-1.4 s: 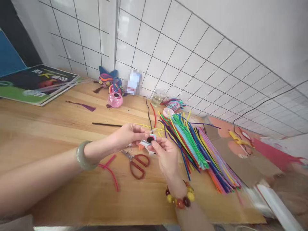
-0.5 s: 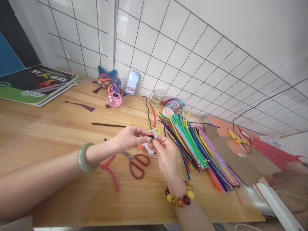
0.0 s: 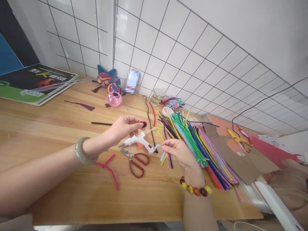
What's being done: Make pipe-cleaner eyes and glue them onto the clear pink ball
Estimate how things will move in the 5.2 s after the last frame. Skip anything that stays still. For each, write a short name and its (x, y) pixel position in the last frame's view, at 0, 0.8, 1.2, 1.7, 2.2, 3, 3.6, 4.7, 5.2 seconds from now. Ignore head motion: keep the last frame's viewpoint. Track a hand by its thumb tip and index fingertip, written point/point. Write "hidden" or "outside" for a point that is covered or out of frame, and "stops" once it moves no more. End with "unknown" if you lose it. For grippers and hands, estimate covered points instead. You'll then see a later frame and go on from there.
black and pink pipe-cleaner coil eye: (144, 124) (139, 116) (139, 117) (140, 121) (143, 124) stops
short light-blue pipe cleaner: (157, 147) (150, 160) stops
white hot glue gun: (141, 141) (147, 133) (172, 127) (167, 131) stops
left hand: (146, 125)/(146, 127) (143, 118)/(141, 117) (142, 118)/(141, 119) (141, 123)/(142, 122) (145, 127)/(145, 127) (144, 126)/(142, 126) stops
right hand: (161, 148)/(160, 148) (153, 138)/(150, 139) (175, 131)/(170, 131) (168, 137)/(164, 137) (167, 137)/(163, 138) (168, 138)/(164, 138) (168, 137)/(164, 139) stops

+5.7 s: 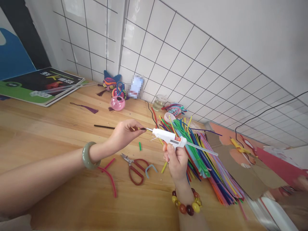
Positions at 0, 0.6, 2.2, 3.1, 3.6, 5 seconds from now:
black and pink pipe-cleaner coil eye: (143, 129) (143, 129) (143, 123) (145, 129) (146, 133) (148, 136)
short light-blue pipe cleaner: (151, 166) (151, 166) (151, 166) (150, 166) (152, 159) (163, 174)
white hot glue gun: (169, 139) (170, 139) hidden (156, 141) stops
left hand: (146, 130)/(144, 131) (146, 130)/(145, 131) (147, 127)/(145, 127) (148, 131)/(147, 131) (149, 136)/(148, 136) (151, 139)/(149, 141)

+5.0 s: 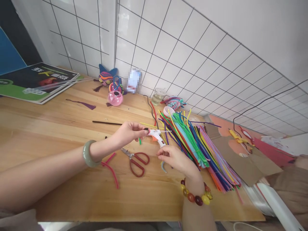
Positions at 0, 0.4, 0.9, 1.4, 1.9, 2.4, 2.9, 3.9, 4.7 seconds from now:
black and pink pipe-cleaner coil eye: (147, 130) (147, 131) (147, 132) (148, 134) (149, 136) (150, 138) stops
short light-blue pipe cleaner: (163, 166) (164, 165) (153, 152) (155, 146) (158, 147) (156, 147) stops
left hand: (150, 132)/(148, 135) (150, 133)/(148, 136) (151, 135)/(148, 136) (152, 136)/(149, 137) (154, 140)/(151, 138) (154, 142)/(152, 141) stops
right hand: (158, 158)/(156, 158) (170, 164)/(163, 162) (157, 152)/(153, 149) (157, 142)/(157, 142) (160, 138)/(158, 139) (158, 139)/(156, 139) stops

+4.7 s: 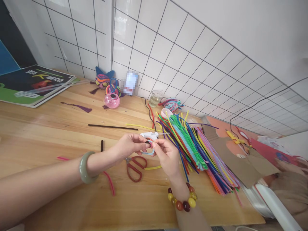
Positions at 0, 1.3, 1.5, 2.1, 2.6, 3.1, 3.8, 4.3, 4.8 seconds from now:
left hand: (152, 146)/(149, 146) (151, 146)/(148, 146) (151, 147)/(149, 143) (152, 148)/(150, 137) (147, 133)/(148, 138) (148, 136)/(146, 141) (148, 139)/(145, 142) stops

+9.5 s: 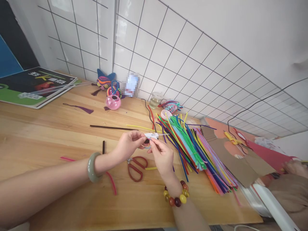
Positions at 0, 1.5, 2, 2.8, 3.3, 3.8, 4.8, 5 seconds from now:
black and pink pipe-cleaner coil eye: (147, 141) (147, 142) (147, 142) (148, 141) (155, 137) (152, 139) (148, 144) (147, 143)
short light-blue pipe cleaner: (150, 146) (151, 148) (151, 148) (152, 147) (156, 145) (154, 146) (151, 149) (151, 149)
left hand: (149, 138)/(146, 140) (149, 137)/(146, 138) (148, 139)/(147, 140) (141, 129)/(138, 130) (132, 116)/(130, 122) (145, 131)/(145, 135) (149, 141)/(148, 145) (148, 140)/(148, 143)
right hand: (152, 142)/(149, 138) (153, 142)/(149, 140) (153, 143)/(149, 140) (155, 141)/(152, 140) (161, 138)/(158, 137) (158, 139)/(155, 139) (153, 142)/(149, 142) (154, 142)/(149, 140)

